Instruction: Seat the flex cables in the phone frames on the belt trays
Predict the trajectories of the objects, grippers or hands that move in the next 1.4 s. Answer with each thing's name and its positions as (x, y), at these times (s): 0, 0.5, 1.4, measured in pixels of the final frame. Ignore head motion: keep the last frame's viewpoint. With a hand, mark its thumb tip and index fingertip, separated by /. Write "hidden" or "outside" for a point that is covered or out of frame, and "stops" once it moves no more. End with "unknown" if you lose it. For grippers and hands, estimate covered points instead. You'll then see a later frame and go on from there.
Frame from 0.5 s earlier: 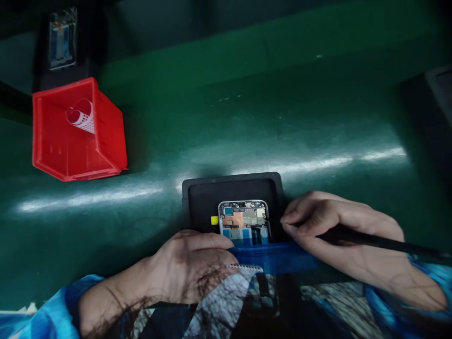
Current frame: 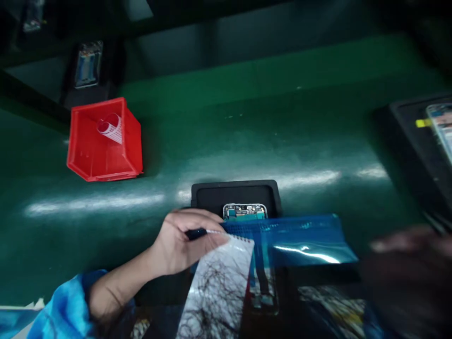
black stick tool: (290, 215) (251, 203) outside
blue film and white sticker sheets: (251, 259) (248, 262) (256, 292)
black tray with phone frame: (237, 217) (210, 136) (173, 35)
left hand: (227, 240)/(223, 240) (225, 256)/(220, 243) (239, 283)/(237, 276)

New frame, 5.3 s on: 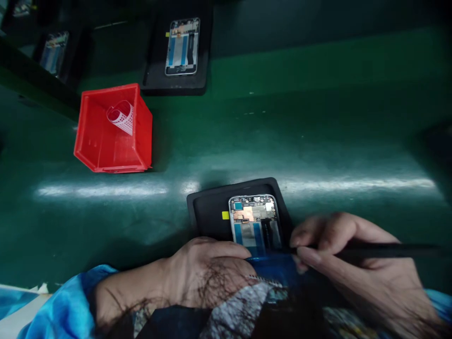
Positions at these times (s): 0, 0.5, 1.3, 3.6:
black stick tool: (367, 250) (353, 206) (371, 219) (381, 259)
blue film and white sticker sheets: hidden (272, 285) (272, 283) (259, 283)
right hand: (299, 250)/(328, 261) (293, 208)/(318, 215) (292, 211)/(317, 223) (295, 241)/(330, 257)

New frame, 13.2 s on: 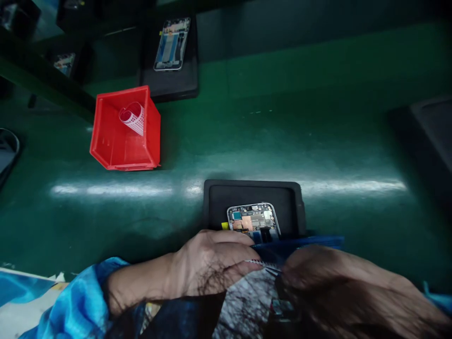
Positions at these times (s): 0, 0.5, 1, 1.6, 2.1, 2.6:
black stick tool: hidden hidden (393, 268) (354, 214) (351, 230) (350, 232)

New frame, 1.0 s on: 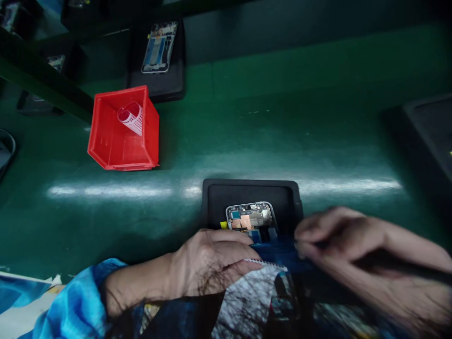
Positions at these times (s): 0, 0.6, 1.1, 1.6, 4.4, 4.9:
black stick tool: (388, 264) (350, 212) (347, 227) (346, 229) hidden hidden
blue film and white sticker sheets: (263, 273) (264, 272) (264, 272) (263, 272) (283, 322) (268, 307)
black tray with phone frame: (431, 141) (431, 141) (431, 141) (431, 141) (251, 226) (255, 220)
left hand: (253, 269)/(260, 266) (252, 270)/(258, 266) (251, 269)/(258, 268) (253, 269)/(260, 267) (266, 304)/(271, 300) unknown
right hand: (300, 236)/(332, 257) (277, 204)/(293, 215) (276, 209)/(292, 225) (275, 210)/(291, 227) (309, 232)/(299, 215) (320, 291)/(313, 288)

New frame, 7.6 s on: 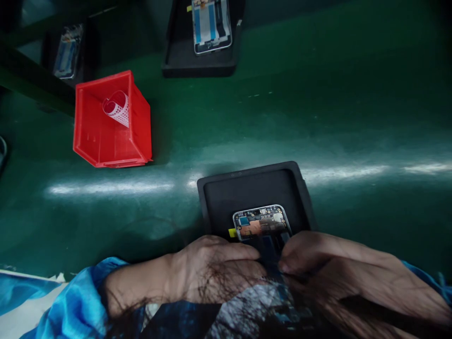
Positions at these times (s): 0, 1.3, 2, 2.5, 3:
black stick tool: (371, 309) (387, 298) (397, 245) (393, 250) (392, 265)
blue film and white sticker sheets: (260, 294) (263, 292) (277, 288) stops
left hand: (250, 288)/(256, 278) (247, 292)/(255, 276) (254, 282)/(260, 285) (257, 284)/(260, 274) (256, 278)/(260, 274)
right hand: (304, 280)/(306, 302) (320, 279)/(339, 303) (304, 230)/(331, 251) (302, 230)/(331, 254) (314, 243)/(324, 260)

